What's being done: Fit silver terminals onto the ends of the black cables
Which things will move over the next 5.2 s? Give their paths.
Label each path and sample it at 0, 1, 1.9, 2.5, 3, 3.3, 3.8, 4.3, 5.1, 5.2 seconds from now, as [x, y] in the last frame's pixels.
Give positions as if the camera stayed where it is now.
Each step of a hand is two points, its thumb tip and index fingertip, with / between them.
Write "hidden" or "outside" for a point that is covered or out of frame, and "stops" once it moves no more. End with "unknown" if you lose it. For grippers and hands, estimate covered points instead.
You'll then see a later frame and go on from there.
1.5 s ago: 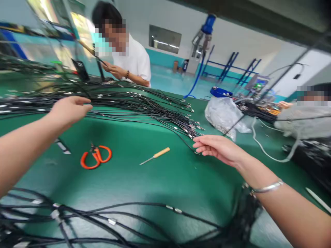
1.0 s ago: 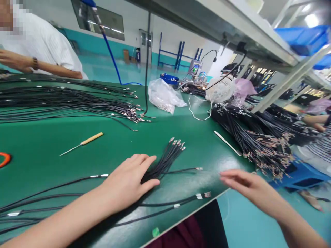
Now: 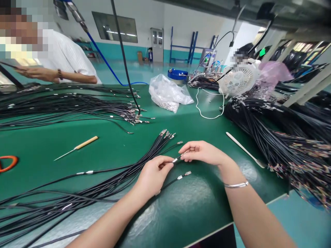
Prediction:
single black cable with white label: [127, 196] [127, 208] [127, 199] [126, 193] hidden hidden hidden hidden hidden hidden
single black cable with white label: [129, 212] [129, 212] [129, 212] [134, 219] [123, 213] [122, 213] [122, 210] [124, 206] [121, 197] [120, 197]
left hand: [172, 164]/[176, 164] [174, 161]/[177, 163] [174, 160]/[175, 163] [192, 191]/[192, 187] [174, 165]/[175, 161] [176, 166]/[176, 162] [175, 165]/[175, 162] [174, 168]/[176, 167] [159, 165]/[162, 168] [160, 164]/[163, 166]
right hand: [185, 158]/[181, 154] [177, 157]/[179, 156] [175, 153]/[179, 157] [189, 163]/[189, 166] [181, 155]/[181, 158] [178, 157]/[179, 160] [178, 157]/[179, 160] [181, 155]/[185, 158] [182, 152]/[177, 143] [180, 156]/[175, 148]

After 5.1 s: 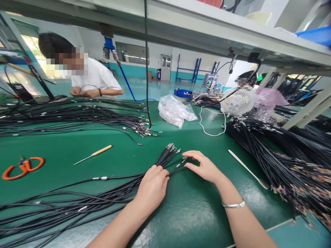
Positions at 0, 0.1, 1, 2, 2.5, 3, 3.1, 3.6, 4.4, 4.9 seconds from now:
left hand: [166, 176]/[169, 179] [167, 175]/[170, 177] [170, 175]/[170, 171] [168, 168]/[165, 168] [168, 167]/[164, 166] [168, 167]/[165, 166] [168, 167]/[165, 166] [168, 168]/[165, 167] [169, 171]/[168, 171] [167, 167]/[167, 172]
right hand: [187, 164]/[183, 156] [186, 169]/[181, 161] [187, 159]/[184, 155] [184, 160]/[181, 156] [189, 154]/[183, 153] [188, 157]/[184, 150] [188, 157]/[184, 150] [189, 154]/[184, 155] [182, 157]/[179, 154] [184, 155]/[180, 155]

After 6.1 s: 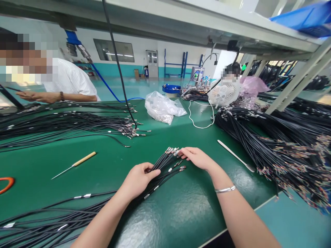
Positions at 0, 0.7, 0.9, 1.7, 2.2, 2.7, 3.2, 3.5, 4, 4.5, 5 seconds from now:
bundle of black cables with silver terminals: [93, 211] [94, 211] [95, 211] [92, 212] [91, 212] [92, 213] [93, 211] [94, 211] [94, 210] [98, 210] [99, 206]
left hand: [161, 171]/[157, 177] [160, 166]/[156, 171] [160, 166]/[157, 171] [159, 166]/[155, 171] [158, 166]/[154, 171] [157, 165]/[154, 172] [156, 168]/[155, 174] [157, 167]/[154, 173] [153, 164]/[152, 165] [179, 159]/[182, 154] [178, 156]/[179, 158]
right hand: [182, 150]/[178, 155] [180, 163]/[178, 163] [180, 159]/[177, 158] [181, 161]/[180, 163] [182, 155]/[180, 158] [181, 150]/[176, 150] [180, 150]/[178, 149] stops

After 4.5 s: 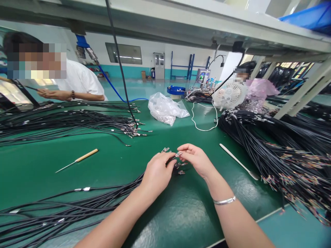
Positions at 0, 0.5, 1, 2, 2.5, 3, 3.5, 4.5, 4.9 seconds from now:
left hand: [177, 160]/[180, 156] [176, 157]/[177, 160] [176, 158]/[174, 157] [174, 158]/[176, 157] [174, 158]/[175, 156] [175, 156]/[173, 159] [170, 158]/[172, 155] [157, 164]/[157, 164] [156, 165]/[157, 165]

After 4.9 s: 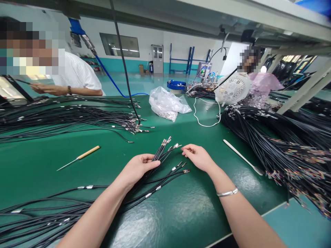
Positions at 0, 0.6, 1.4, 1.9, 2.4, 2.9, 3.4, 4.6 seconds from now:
bundle of black cables with silver terminals: [94, 205] [95, 205] [94, 207] [97, 205] [101, 202] stops
left hand: [162, 162]/[161, 162] [160, 162]/[157, 166] [160, 162]/[157, 167] [164, 168]/[164, 167] [166, 165]/[166, 169] [167, 167]/[165, 169] [167, 164]/[165, 167] [164, 161]/[163, 164]
right hand: [185, 152]/[182, 151] [184, 152]/[179, 151] [184, 146]/[178, 146] [179, 152]/[176, 149] [181, 150]/[178, 152] [172, 161]/[173, 159] [172, 161]/[173, 165] [172, 160]/[175, 165]

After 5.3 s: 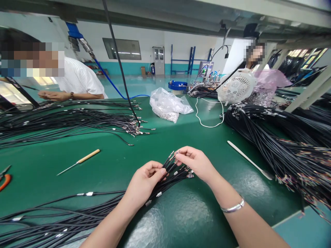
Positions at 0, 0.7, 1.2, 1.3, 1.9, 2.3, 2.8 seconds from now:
left hand: [167, 170]/[164, 171] [166, 168]/[164, 170] [166, 170]/[168, 168] [166, 169]/[168, 167] [169, 182]/[163, 163] [167, 176]/[163, 181] [164, 168]/[161, 177]
right hand: [177, 156]/[176, 156] [175, 160]/[174, 157] [179, 152]/[176, 153] [180, 151]/[175, 153] [191, 143]/[187, 144] [190, 146]/[186, 146] [190, 149]/[186, 148]

